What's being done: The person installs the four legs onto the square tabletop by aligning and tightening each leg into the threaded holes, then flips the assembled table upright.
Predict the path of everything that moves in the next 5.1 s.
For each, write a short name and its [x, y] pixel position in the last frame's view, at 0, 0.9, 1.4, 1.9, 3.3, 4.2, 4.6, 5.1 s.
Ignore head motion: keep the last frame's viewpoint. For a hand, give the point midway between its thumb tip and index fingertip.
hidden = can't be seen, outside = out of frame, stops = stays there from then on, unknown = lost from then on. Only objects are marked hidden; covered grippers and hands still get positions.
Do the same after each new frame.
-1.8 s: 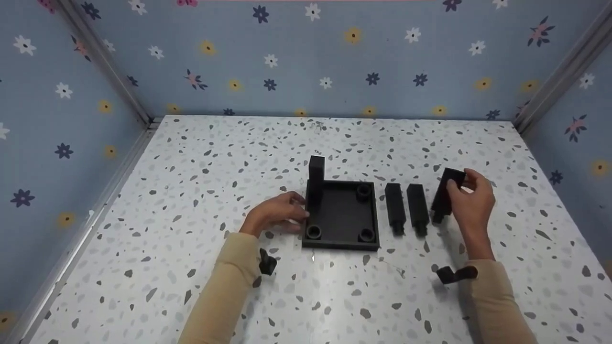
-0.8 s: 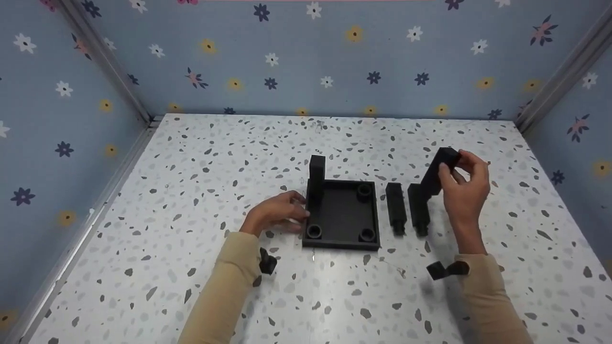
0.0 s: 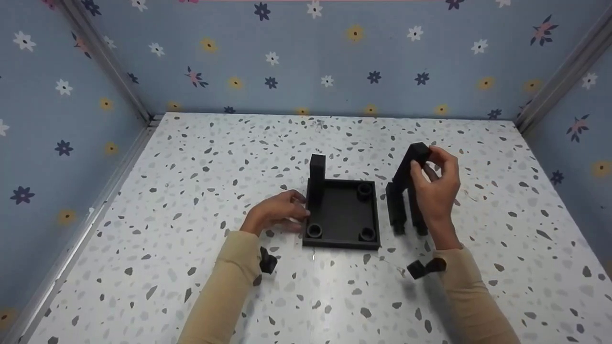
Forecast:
black table leg: [408, 169] [382, 170] [373, 172] [370, 174] stops
right hand: [416, 151] [388, 154] [377, 156] [372, 158] [368, 149] [365, 155] stops

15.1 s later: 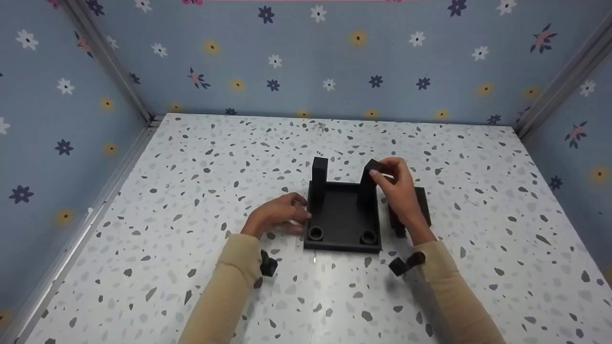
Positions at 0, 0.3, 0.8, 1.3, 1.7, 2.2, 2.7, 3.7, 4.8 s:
right hand: [369, 162] [372, 159] [369, 155] [367, 158] [367, 160] [368, 160] [367, 160] [389, 160] [418, 171]

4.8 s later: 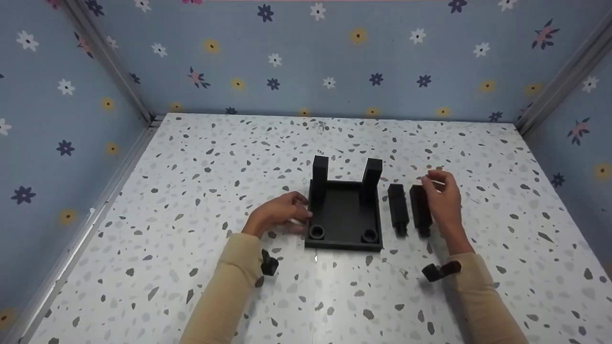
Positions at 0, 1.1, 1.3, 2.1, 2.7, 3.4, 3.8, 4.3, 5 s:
black table leg: [421, 209] [421, 210] [421, 211] [425, 204] [427, 202] [428, 191] [423, 186] [412, 182] [385, 188]
right hand: [419, 169] [414, 183] [414, 182] [422, 176] [428, 174] [432, 165] [427, 162] [416, 161] [389, 168]

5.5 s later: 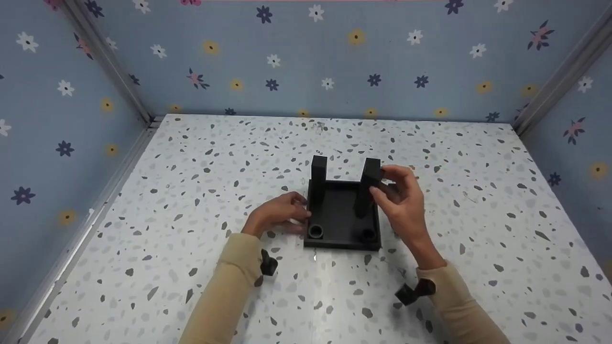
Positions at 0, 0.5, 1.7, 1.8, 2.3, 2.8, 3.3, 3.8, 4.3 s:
black table leg: [366, 194] [349, 202] [321, 213] [321, 213] [315, 216] stops
right hand: [369, 175] [351, 187] [322, 199] [321, 199] [315, 202] [313, 205] [313, 205] [307, 198] [308, 202]

